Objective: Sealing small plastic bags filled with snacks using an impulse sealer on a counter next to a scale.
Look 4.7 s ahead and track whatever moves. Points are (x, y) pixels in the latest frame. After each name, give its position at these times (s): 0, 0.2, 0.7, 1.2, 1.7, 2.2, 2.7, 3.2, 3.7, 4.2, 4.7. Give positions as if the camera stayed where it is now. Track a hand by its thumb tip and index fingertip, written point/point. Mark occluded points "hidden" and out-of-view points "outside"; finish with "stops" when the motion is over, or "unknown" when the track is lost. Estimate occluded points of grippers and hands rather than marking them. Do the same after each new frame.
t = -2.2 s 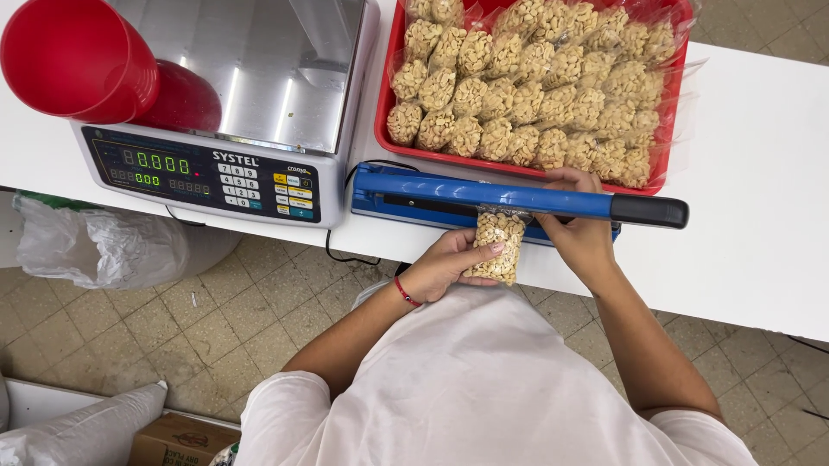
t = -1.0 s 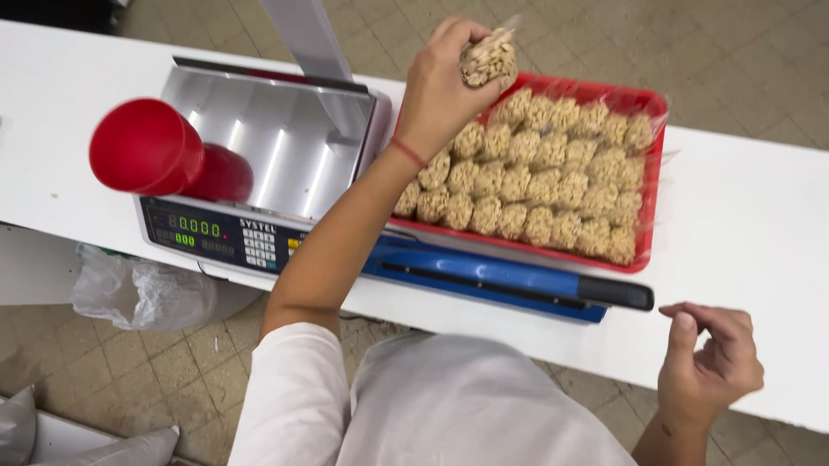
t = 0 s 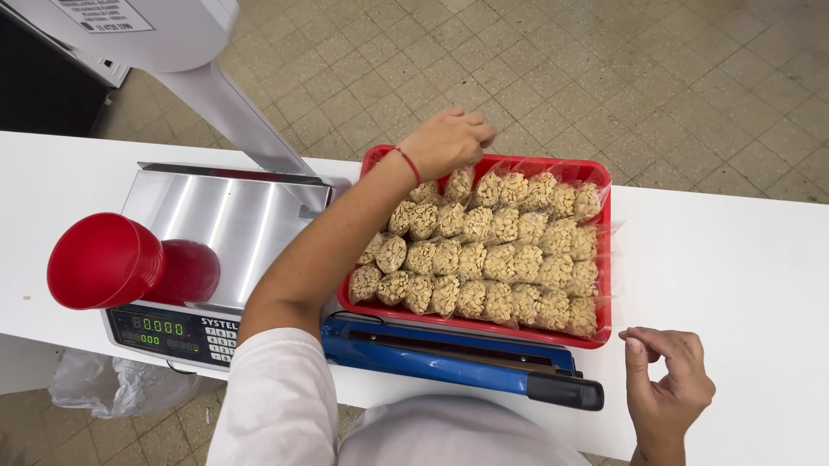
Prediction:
small clear bag of peanuts: (459, 184) (454, 169) (455, 451) (422, 424) (422, 409) (427, 395) (421, 389) (419, 394) (414, 401) (408, 426) (423, 395)
left hand: (475, 150)/(473, 159) (460, 156)/(454, 156) (447, 444)/outside (402, 454)/(402, 448) (393, 425)/(398, 419) (404, 401)/(408, 392) (390, 390)/(399, 384) (393, 402)/(398, 383) (380, 403)/(378, 400) (403, 454)/(417, 422) (410, 426)/(420, 400)
right hand: (636, 336)/(630, 334) (646, 343)/(643, 340) outside/(567, 449) (422, 440)/(418, 431) (422, 428)/(418, 417) (431, 409)/(430, 403) (434, 400)/(434, 393) (418, 406)/(422, 397) (410, 418)/(412, 414) (399, 430)/(399, 429) (448, 364)/(452, 369)

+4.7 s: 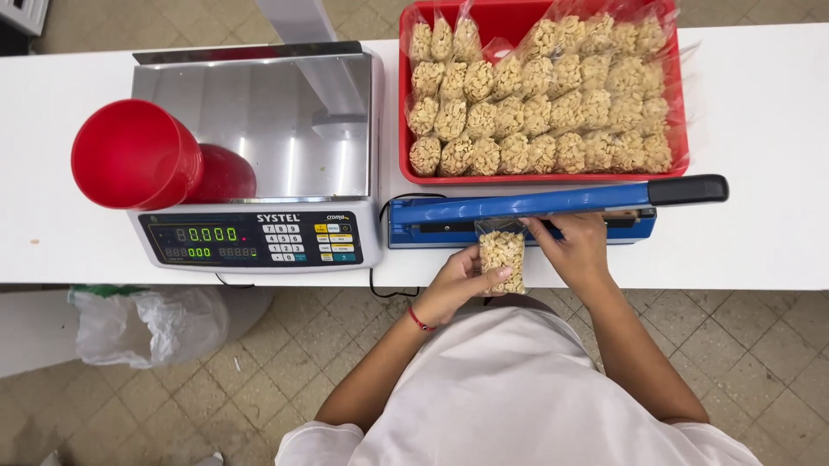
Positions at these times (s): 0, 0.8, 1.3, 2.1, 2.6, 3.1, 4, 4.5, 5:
right hand: (531, 218)/(535, 222) (522, 261)/(497, 224) (527, 281)/(481, 224) (657, 198)/(650, 187) (624, 209)/(607, 199) (624, 211)/(606, 199) (627, 209)/(608, 199) (661, 303)/(677, 283) (554, 270)/(547, 235)

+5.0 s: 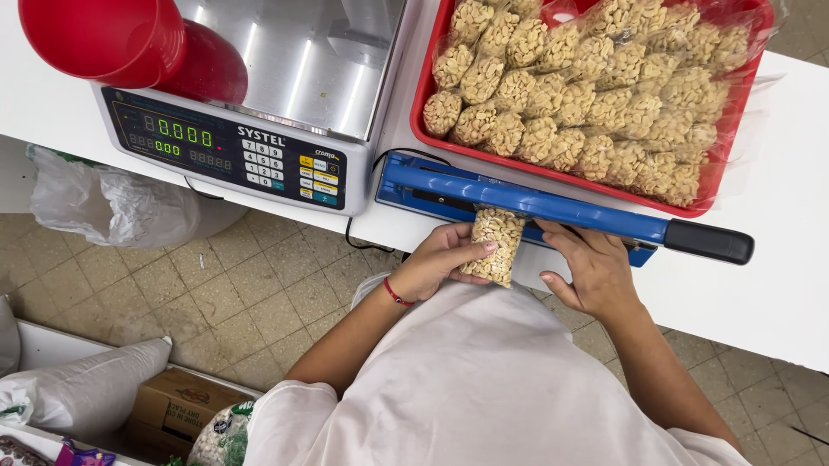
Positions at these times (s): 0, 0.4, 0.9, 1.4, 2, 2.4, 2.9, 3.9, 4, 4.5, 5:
right hand: (539, 272)/(544, 234) (535, 272)/(540, 225) (519, 278)/(514, 220) (568, 277)/(572, 243) (655, 238)/(649, 213) (646, 241)/(635, 216) (645, 242)/(634, 216) (602, 308)/(600, 282) (556, 284)/(563, 230) (514, 265)/(512, 219) (549, 210)/(560, 208)

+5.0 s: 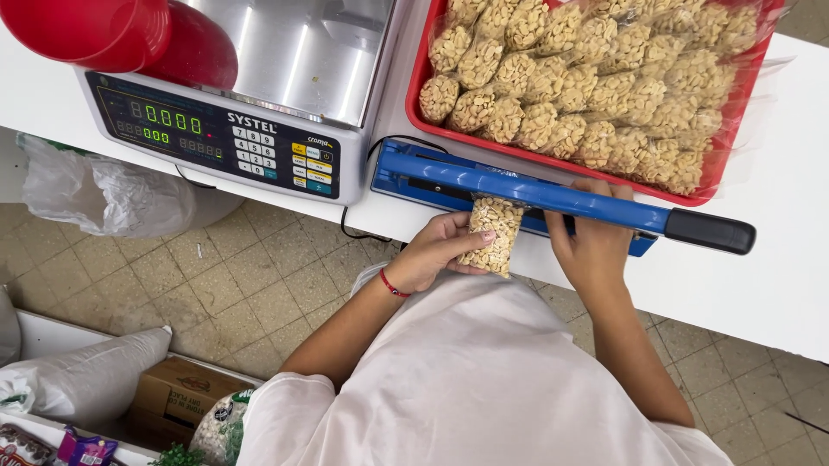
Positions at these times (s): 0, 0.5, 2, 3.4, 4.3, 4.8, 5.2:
left hand: (495, 237)/(498, 227) (493, 237)/(497, 226) (502, 244)/(513, 227) stops
right hand: (548, 199)/(560, 197) (527, 187)/(538, 190) (663, 213)/(665, 199) (652, 227)/(636, 204) (652, 227)/(638, 205) (670, 238)/(658, 209) (705, 230)/(685, 212)

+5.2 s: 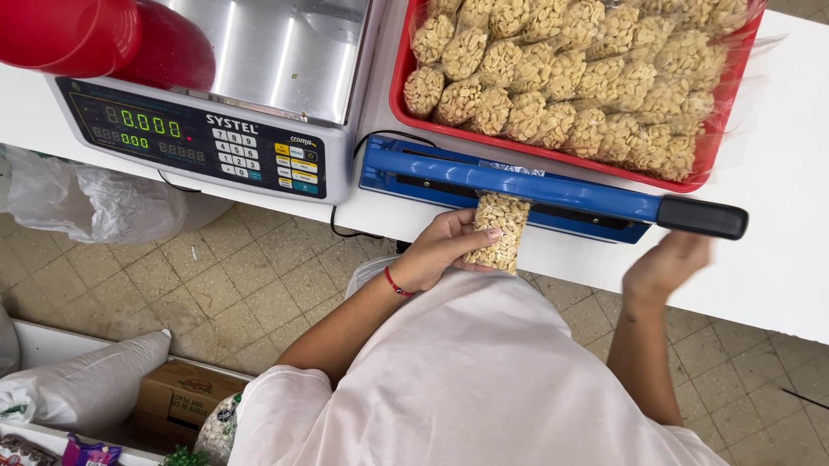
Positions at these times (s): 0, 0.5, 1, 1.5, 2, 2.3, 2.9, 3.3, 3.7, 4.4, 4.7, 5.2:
small clear bag of peanuts: (499, 232) (497, 233) (494, 235) (491, 235) (494, 233) (495, 233) (493, 236) (495, 234) (496, 233) (505, 249) (537, 281) outside
left hand: (495, 236)/(507, 220) (501, 234)/(504, 223) (500, 236)/(503, 224) (496, 236)/(500, 224) (496, 236)/(499, 224) (494, 236)/(501, 222) (497, 238)/(500, 225) (497, 238)/(500, 227) (498, 237)/(501, 225) (500, 269)/(511, 234) (532, 316)/(559, 256) outside
right hand: (698, 218)/(678, 200) (533, 244)/(527, 195) (512, 242)/(493, 190) (494, 247)/(475, 184) (537, 270)/(517, 193) (570, 274)/(526, 204) (501, 242)/(472, 188) (538, 192)/(532, 141) (534, 186)/(543, 138) (567, 182)/(570, 147) (637, 211)/(631, 185) (688, 216)/(695, 199)

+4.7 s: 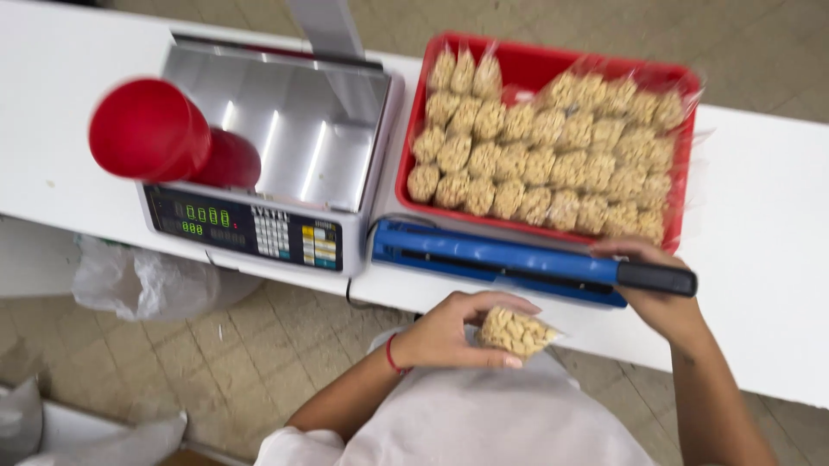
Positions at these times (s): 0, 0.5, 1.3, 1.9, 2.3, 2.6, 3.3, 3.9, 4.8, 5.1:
small clear bag of peanuts: (516, 333) (539, 12) hidden hidden hidden hidden (511, 83) stops
small clear bag of peanuts: (561, 91) (561, 91) (561, 91) (561, 91) (561, 91) (567, 78) (601, 245) (479, 315) (464, 297) (460, 298)
left hand: (515, 366)/(535, 312) (562, 34)/(541, 11) (585, 74)/(582, 78) (565, 68)/(590, 75) (586, 59)/(600, 63) (579, 47)/(590, 57) (641, 218)/(650, 198) (487, 318)/(479, 319) (447, 297)/(448, 293) (442, 293)/(444, 292)
right hand: (607, 273)/(600, 252) (663, 278)/(666, 263) (655, 257)/(655, 245) (660, 258)/(655, 249) (660, 257)/(654, 248) (656, 254)/(650, 243) (771, 277)/(776, 269) (494, 315)/(496, 308) (487, 297)/(495, 300) (470, 305)/(481, 290)

